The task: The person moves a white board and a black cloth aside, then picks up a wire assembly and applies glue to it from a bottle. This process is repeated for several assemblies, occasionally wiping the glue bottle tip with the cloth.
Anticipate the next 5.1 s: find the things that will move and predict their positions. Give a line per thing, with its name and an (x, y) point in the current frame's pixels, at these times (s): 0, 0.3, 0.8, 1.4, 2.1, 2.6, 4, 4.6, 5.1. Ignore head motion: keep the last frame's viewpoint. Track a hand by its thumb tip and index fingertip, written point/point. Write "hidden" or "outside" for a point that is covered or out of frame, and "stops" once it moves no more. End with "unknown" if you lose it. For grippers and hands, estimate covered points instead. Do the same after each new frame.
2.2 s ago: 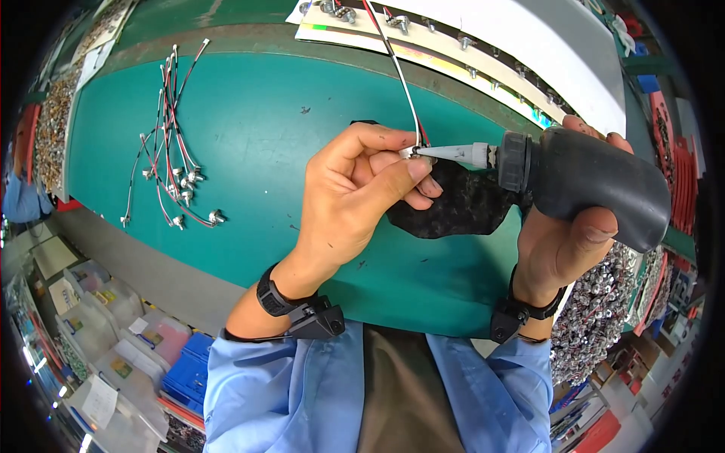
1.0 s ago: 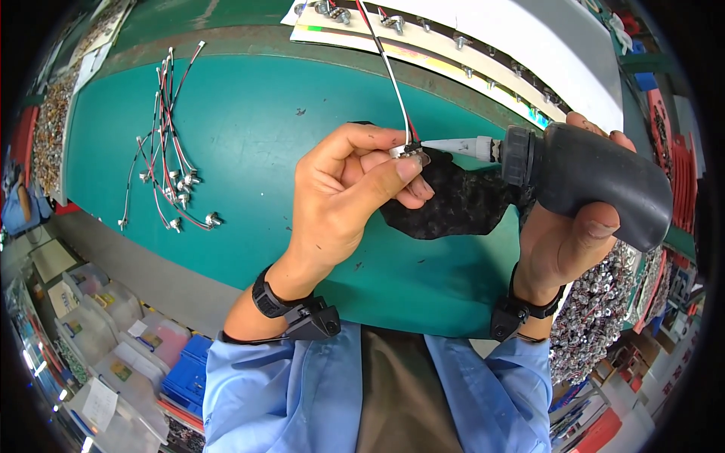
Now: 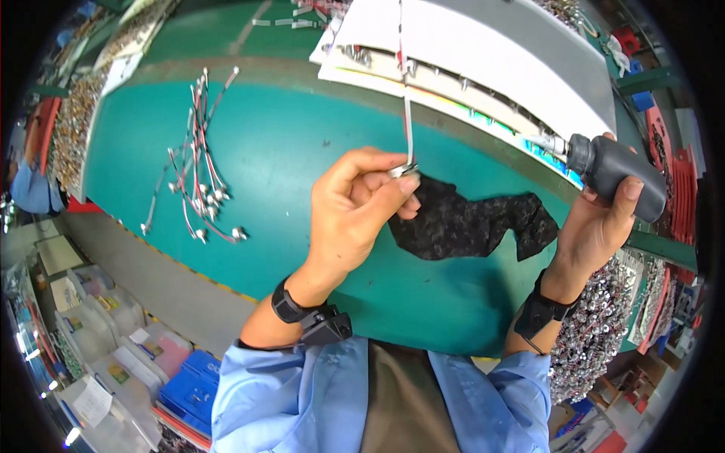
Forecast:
dark glue bottle with nozzle: (609, 172) (638, 188) (648, 197) (650, 198) (649, 198) (648, 198) (618, 179) (613, 182) (571, 205)
wire assembly with metal end: (408, 136) outside outside outside stops
wire assembly with metal end: hidden hidden hidden hidden hidden hidden (217, 157) (346, 93) (415, 144)
left hand: (409, 186)/(406, 163) (349, 2)/(337, 2) outside outside outside outside (234, 185)/(224, 179) (355, 129)/(363, 111) (410, 183)/(412, 164)
right hand: (636, 185)/(625, 149) (662, 201)/(654, 170) (667, 210)/(657, 181) (666, 212)/(657, 182) unknown

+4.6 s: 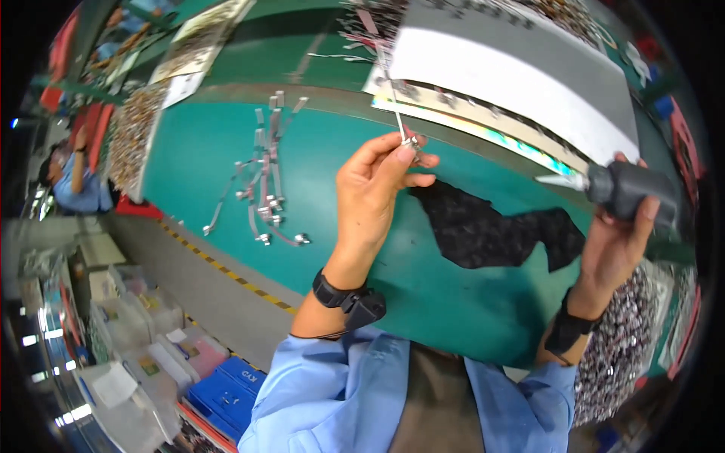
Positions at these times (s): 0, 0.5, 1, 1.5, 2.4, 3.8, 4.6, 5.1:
dark glue bottle with nozzle: (626, 190) (582, 209) (572, 207) (570, 207) hidden (676, 212) (673, 208) (583, 163)
wire assembly with metal end: (401, 122) (456, 165) (462, 172) (460, 171) (458, 170) outside hidden hidden
left hand: (408, 151)/(414, 137) (452, 197)/(454, 181) (457, 204)/(459, 189) unknown
right hand: (654, 203)/(639, 166) (607, 233)/(603, 163) (588, 235)/(595, 163) (584, 233)/(595, 164) unknown

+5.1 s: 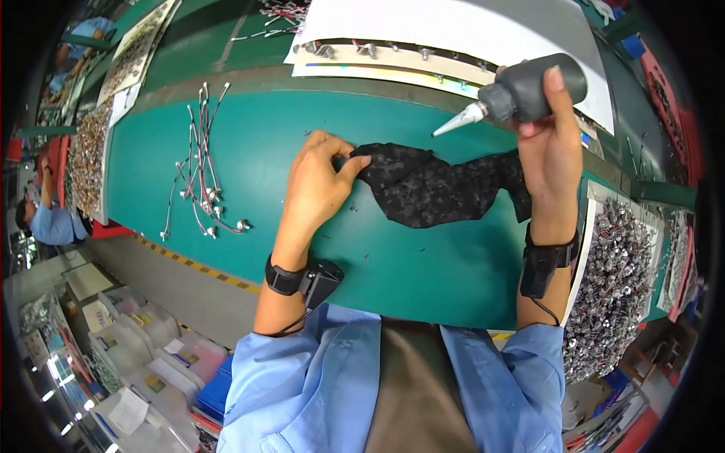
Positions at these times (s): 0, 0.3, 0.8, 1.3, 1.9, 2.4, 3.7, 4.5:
dark glue bottle with nozzle: (530, 89) (479, 109) (468, 125) (528, 99) (492, 81) (481, 97) (563, 108) (504, 143)
black cloth: (442, 187) (440, 192) (438, 192) (430, 182) (412, 180) stops
wire assembly with metal end: (227, 224) (227, 224) (227, 224) (227, 224) (240, 227) (236, 212) (261, 107) (346, 126)
left hand: (365, 158)/(347, 155) (372, 153)/(372, 163) (392, 166)/(384, 147) (364, 165)/(352, 144) (244, 233)/(230, 227) (247, 218)/(240, 206) (281, 144)/(269, 118) (360, 161)/(351, 145)
right hand: (558, 78)/(528, 72) (492, 94)/(474, 97) (453, 127)/(467, 93) (551, 88)/(531, 76) (540, 66)/(499, 51) (525, 74)/(491, 78) (604, 111)/(570, 77) (530, 163)/(527, 82)

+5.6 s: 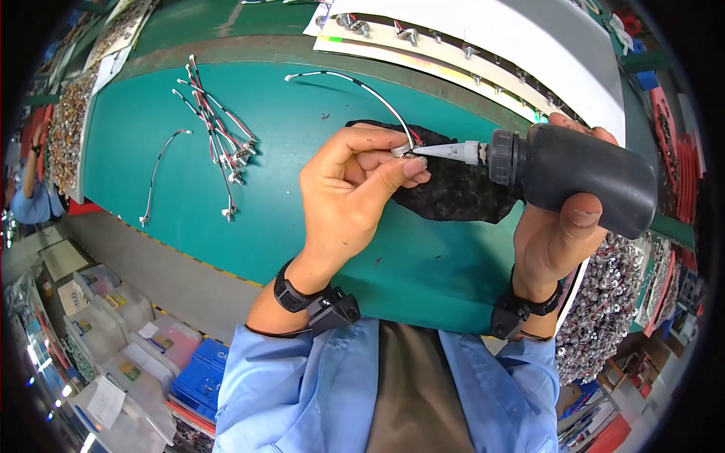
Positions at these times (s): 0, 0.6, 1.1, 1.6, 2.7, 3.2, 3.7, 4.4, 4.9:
dark glue bottle with nozzle: hidden (571, 177) (570, 177) (577, 174) (618, 161) (597, 174) (582, 186) (583, 189) (646, 154)
wire assembly with metal end: (394, 116) (395, 115) (398, 116) (396, 116) (383, 119) (379, 119) (381, 119) (383, 121) (364, 116)
left hand: (406, 164)/(401, 142) (405, 162)/(401, 141) (407, 165)/(400, 141) (407, 165)/(400, 141) (394, 157)/(393, 134) (392, 158)/(387, 132) (396, 163)/(389, 136) (398, 164)/(388, 139) (375, 148)/(369, 120)

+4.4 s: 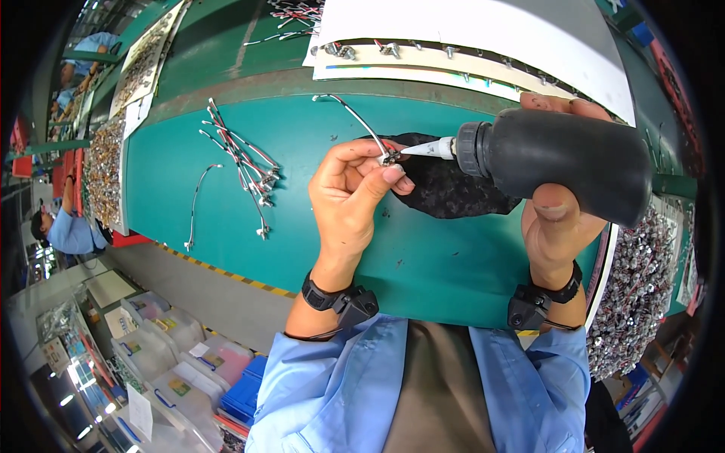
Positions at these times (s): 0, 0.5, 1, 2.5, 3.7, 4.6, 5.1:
dark glue bottle with nozzle: (553, 159) (640, 108) hidden (647, 100) (617, 111) (549, 144) hidden
wire assembly with metal end: (373, 135) (350, 135) outside hidden hidden hidden hidden
wire assembly with metal end: hidden hidden hidden (257, 205) (343, 98) (373, 108) (391, 114)
left hand: (392, 171)/(381, 150) (364, 160)/(356, 138) outside (255, 211)/(252, 209) (364, 128)/(356, 114) unknown
right hand: (542, 203)/(571, 91) (650, 106)/(645, 87) unknown

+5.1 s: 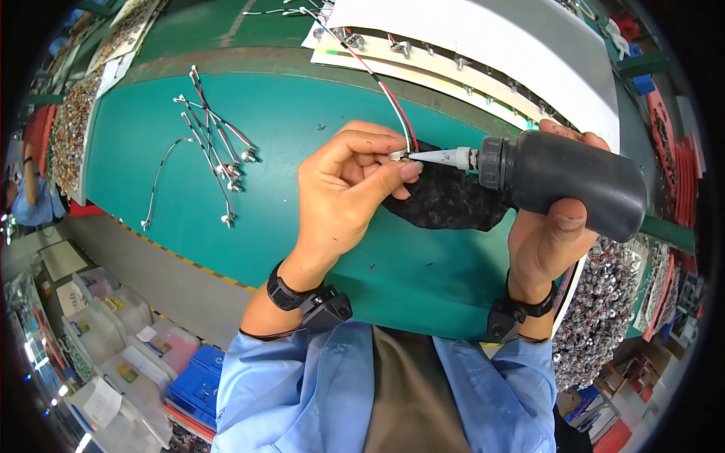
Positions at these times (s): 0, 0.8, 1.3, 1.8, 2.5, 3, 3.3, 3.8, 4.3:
dark glue bottle with nozzle: hidden hidden (564, 179) (563, 164) (602, 163) (574, 176) (568, 177) (573, 159) (670, 197)
wire assembly with metal end: (399, 116) (400, 119) (399, 116) (397, 115) (374, 106) (369, 104) (372, 107) (368, 104) outside
left hand: (401, 165)/(399, 145) (404, 168)/(400, 147) (401, 170)/(399, 147) (402, 170)/(399, 146) (407, 169)/(398, 147) (409, 172)/(398, 151) (415, 172)/(401, 155) (408, 168)/(394, 151) (372, 33)/(354, 13)

